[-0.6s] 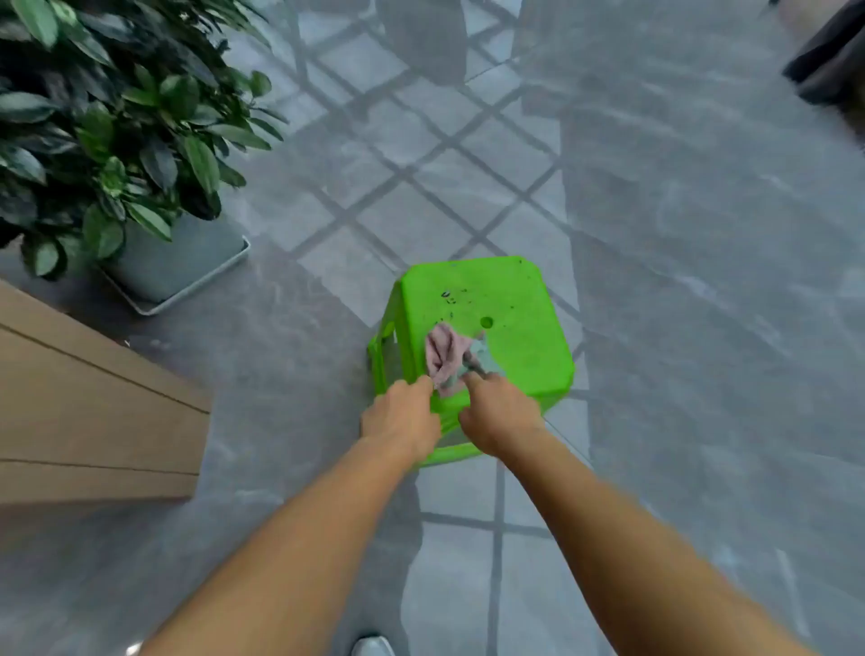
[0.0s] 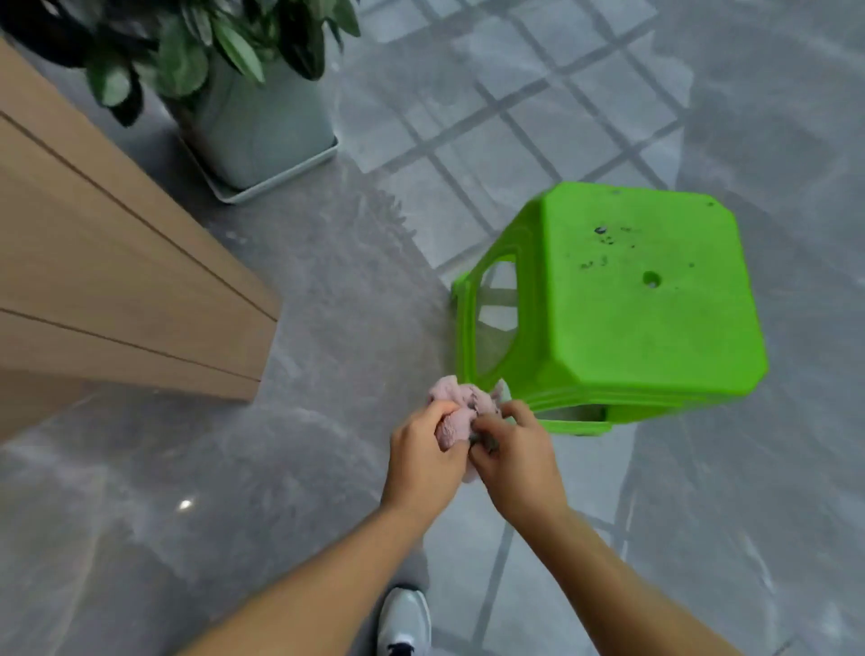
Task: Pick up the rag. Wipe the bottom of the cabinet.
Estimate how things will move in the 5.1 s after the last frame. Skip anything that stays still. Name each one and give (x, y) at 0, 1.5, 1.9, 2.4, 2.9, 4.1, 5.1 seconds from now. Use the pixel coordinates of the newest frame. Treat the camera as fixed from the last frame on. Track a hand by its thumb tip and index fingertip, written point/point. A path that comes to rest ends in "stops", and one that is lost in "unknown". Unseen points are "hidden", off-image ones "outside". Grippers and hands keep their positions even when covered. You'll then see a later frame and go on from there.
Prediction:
pink and green rag: (466, 413) (312, 313) (286, 368) (289, 343) (272, 397) (284, 346) (287, 387)
left hand: (465, 434)/(469, 422) (287, 443)/(227, 430) stops
right hand: (479, 453)/(467, 438) (297, 315)/(315, 283) (274, 384)/(285, 340) (273, 382)/(279, 340) (272, 421)/(272, 367) (253, 397)/(284, 329) (274, 429)/(272, 365)

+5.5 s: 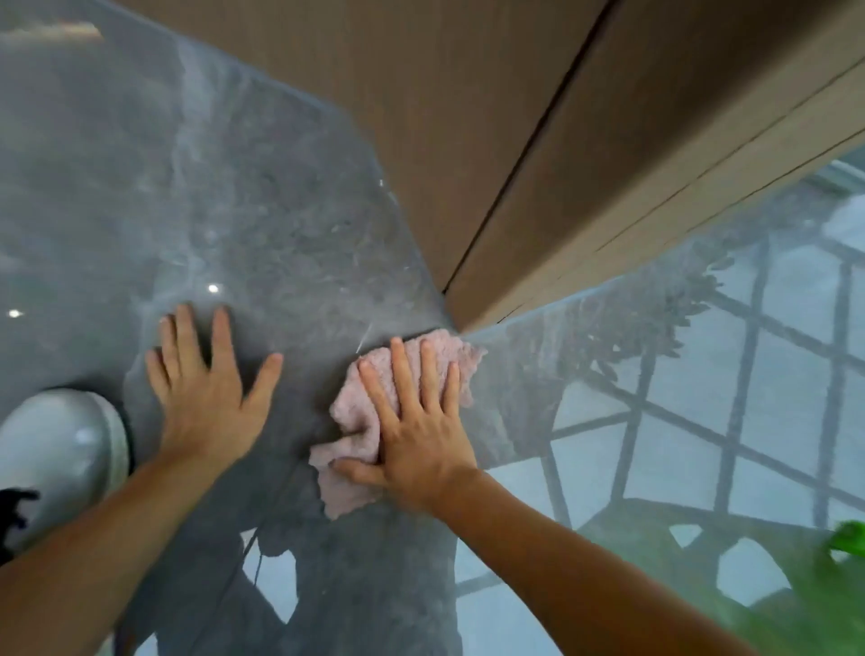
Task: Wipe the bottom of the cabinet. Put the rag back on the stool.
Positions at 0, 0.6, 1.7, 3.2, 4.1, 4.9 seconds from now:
pink and green rag: (392, 413) (314, 222) (277, 136) (456, 373) (517, 396) hidden
left hand: (281, 358)/(228, 315) (267, 364)/(223, 326) (274, 367)/(223, 327) (280, 369)/(221, 318) (488, 353)/(502, 429) unknown
right hand: (336, 457)/(368, 362) (262, 256)/(268, 182) (235, 219)/(240, 150) (446, 460)/(428, 392) (549, 424)/(557, 392) unknown

